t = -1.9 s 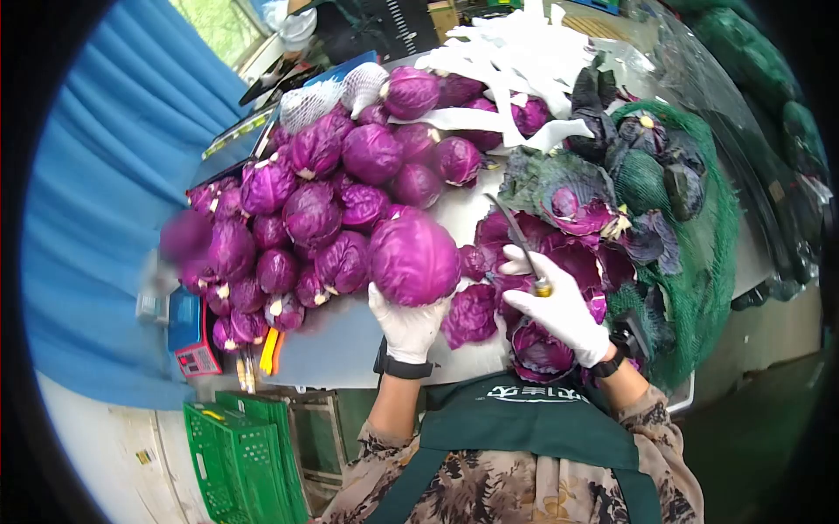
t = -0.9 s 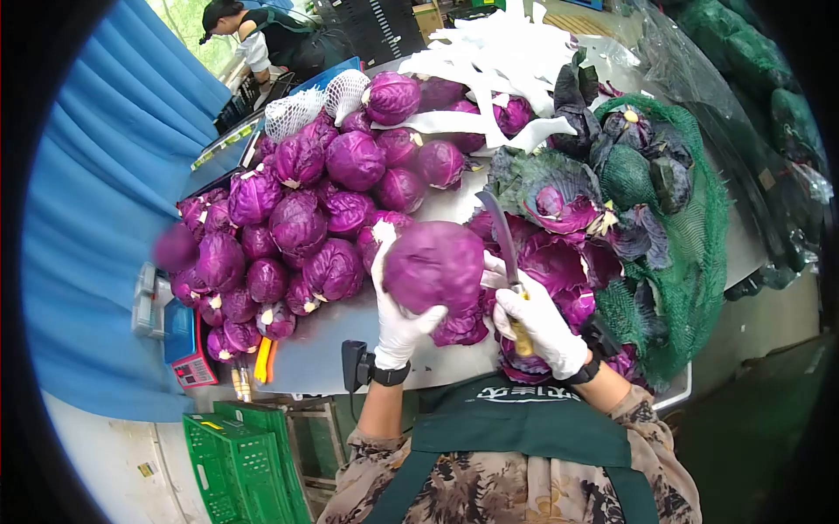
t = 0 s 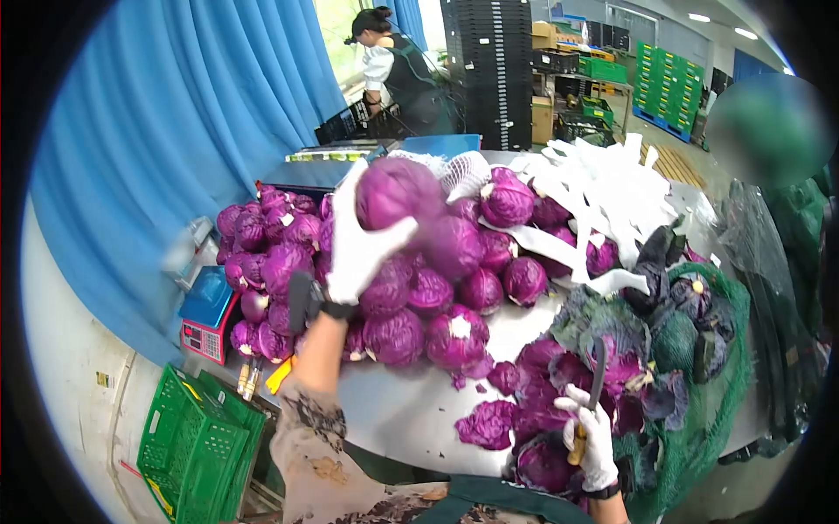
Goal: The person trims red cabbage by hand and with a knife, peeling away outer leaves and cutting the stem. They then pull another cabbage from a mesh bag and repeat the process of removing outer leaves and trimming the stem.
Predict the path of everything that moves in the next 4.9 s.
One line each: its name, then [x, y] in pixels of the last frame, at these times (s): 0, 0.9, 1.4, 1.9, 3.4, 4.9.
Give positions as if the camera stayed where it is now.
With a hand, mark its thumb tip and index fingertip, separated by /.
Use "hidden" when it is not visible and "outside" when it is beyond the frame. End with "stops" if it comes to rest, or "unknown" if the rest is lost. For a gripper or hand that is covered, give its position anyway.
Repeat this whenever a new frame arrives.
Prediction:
large trimmed red cabbage: [399, 198] [355, 177] hidden hidden hidden hidden
curved knife with yellow handle: [593, 396] [567, 390] [531, 401] [611, 489] [680, 522] [746, 384]
pile of loose cabbage leaves: [577, 373] [577, 373] [577, 373] [658, 458] [616, 518] [616, 518]
left hand: [415, 228]/[364, 168] [366, 173]/[347, 164] [548, 287]/[555, 243] [646, 446]/[648, 396] [664, 364]/[675, 325] [675, 355]/[671, 335]
right hand: [580, 408]/[572, 389] [557, 403]/[545, 396] [528, 409]/[517, 418] [605, 500]/[594, 505] outside/[660, 523] [722, 405]/[724, 404]

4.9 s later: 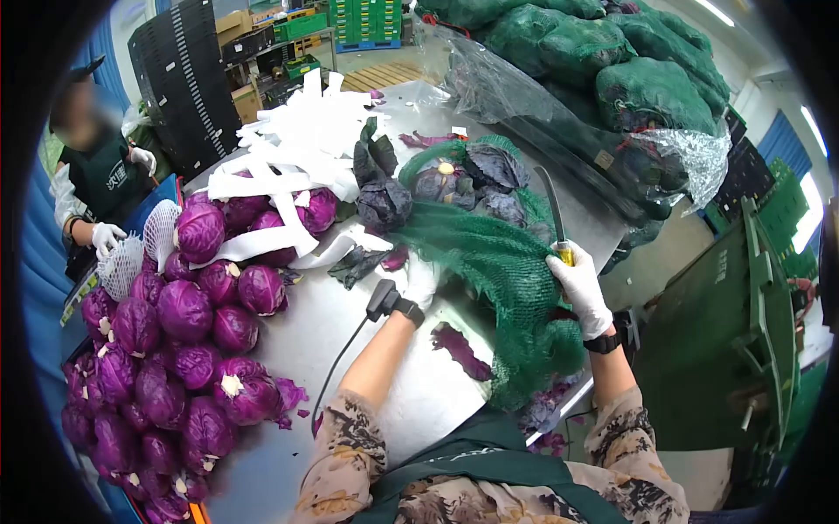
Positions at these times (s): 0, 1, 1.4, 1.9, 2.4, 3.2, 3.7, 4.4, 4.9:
curved knife with yellow handle: [557, 223] [569, 263] [503, 316] [362, 406] [379, 345] [388, 406] [382, 403] [374, 376] [379, 406]
small red cabbage with dark outer leaves: hidden [364, 367] [345, 429] [348, 429] [368, 419] [356, 424] [356, 422] [364, 412] [369, 428]
green mesh bag of cabbages: [505, 255] [492, 238] [486, 281] stops
broad blue-green cabbage leaf: hidden hidden hidden hidden [349, 356] [394, 336] stops
left hand: [451, 248]/[437, 231] [363, 372]/[350, 336] [361, 467]/[331, 413] [327, 445]/[299, 422] [391, 440]/[347, 406] [380, 442]/[331, 407] [379, 440]/[332, 404] [378, 443]/[328, 395] [372, 436]/[341, 415]
right hand: [544, 259]/[546, 255] [562, 261]/[559, 256] [489, 362]/[475, 355] [364, 433]/[350, 389] [370, 357]/[372, 352] [416, 421]/[419, 412] [414, 417]/[418, 410] [395, 408]/[380, 380] [404, 420]/[387, 379]

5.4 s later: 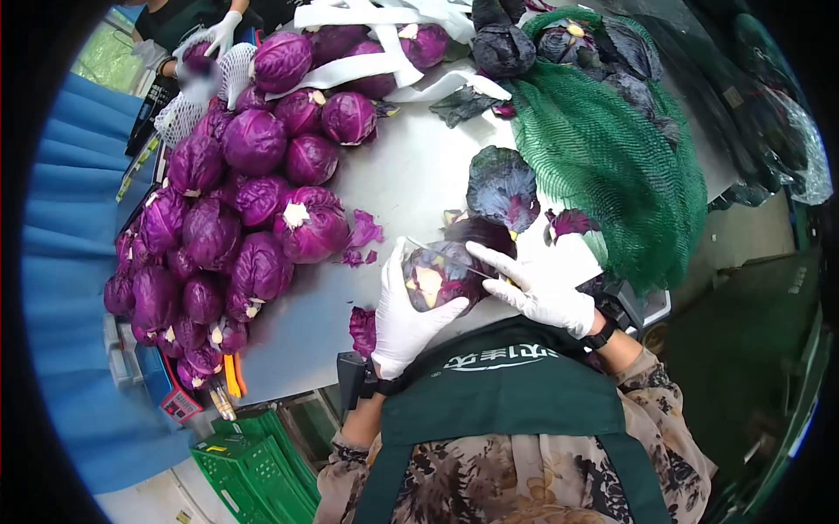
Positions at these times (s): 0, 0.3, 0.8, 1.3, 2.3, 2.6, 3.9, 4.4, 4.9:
curved knife with yellow handle: [454, 261] [448, 282] [477, 264] [505, 245] [531, 201] hidden [469, 207] [531, 179] [475, 265]
small red cabbage with dark outer leaves: [440, 278] [452, 280] [460, 289] [439, 286] [477, 300] [436, 282] [457, 286] [443, 299] [461, 286]
curled purple cabbage leaf: hidden hidden hidden hidden [503, 229] [490, 224] [490, 215] [513, 226] [515, 231]
left hand: [461, 303]/[405, 242] [475, 316]/[421, 247] [472, 323]/[431, 253] [454, 317]/[401, 270] [484, 331]/[469, 278] [446, 307]/[400, 253] [475, 314]/[423, 255] [452, 315]/[413, 266] [480, 316]/[434, 246]
right hand: [487, 288]/[473, 241] [480, 294]/[466, 244] [500, 236]/[492, 217] [479, 274]/[494, 212] [521, 203]/[518, 191] [513, 252]/[507, 215] [490, 238]/[489, 216] [529, 211]/[528, 188] [491, 280]/[489, 229]

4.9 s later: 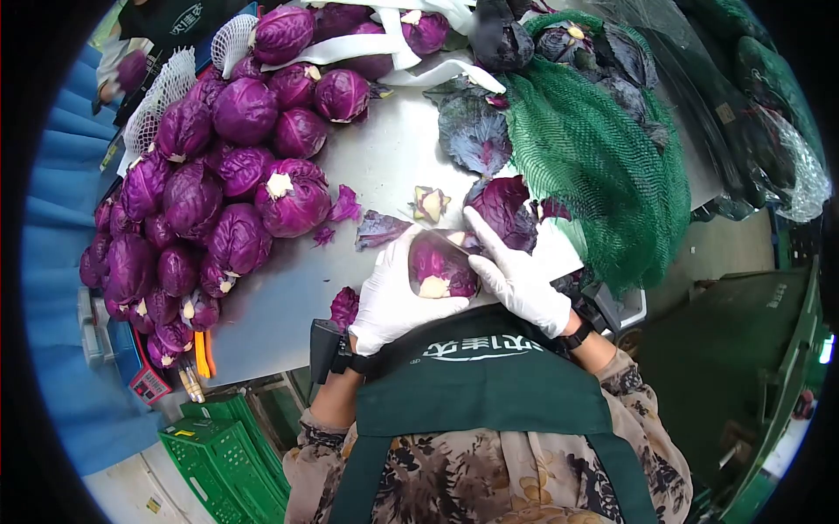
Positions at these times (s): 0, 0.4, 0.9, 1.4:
curved knife with yellow handle: [459, 246] [430, 274] [445, 246] [499, 196]
left hand: [461, 299]/[418, 225] [461, 299]/[421, 224] [465, 304]/[415, 230] [448, 318]/[419, 238]
right hand: [474, 262]/[476, 211] [465, 295]/[461, 240] [458, 282]/[462, 241] [487, 221]/[499, 199]

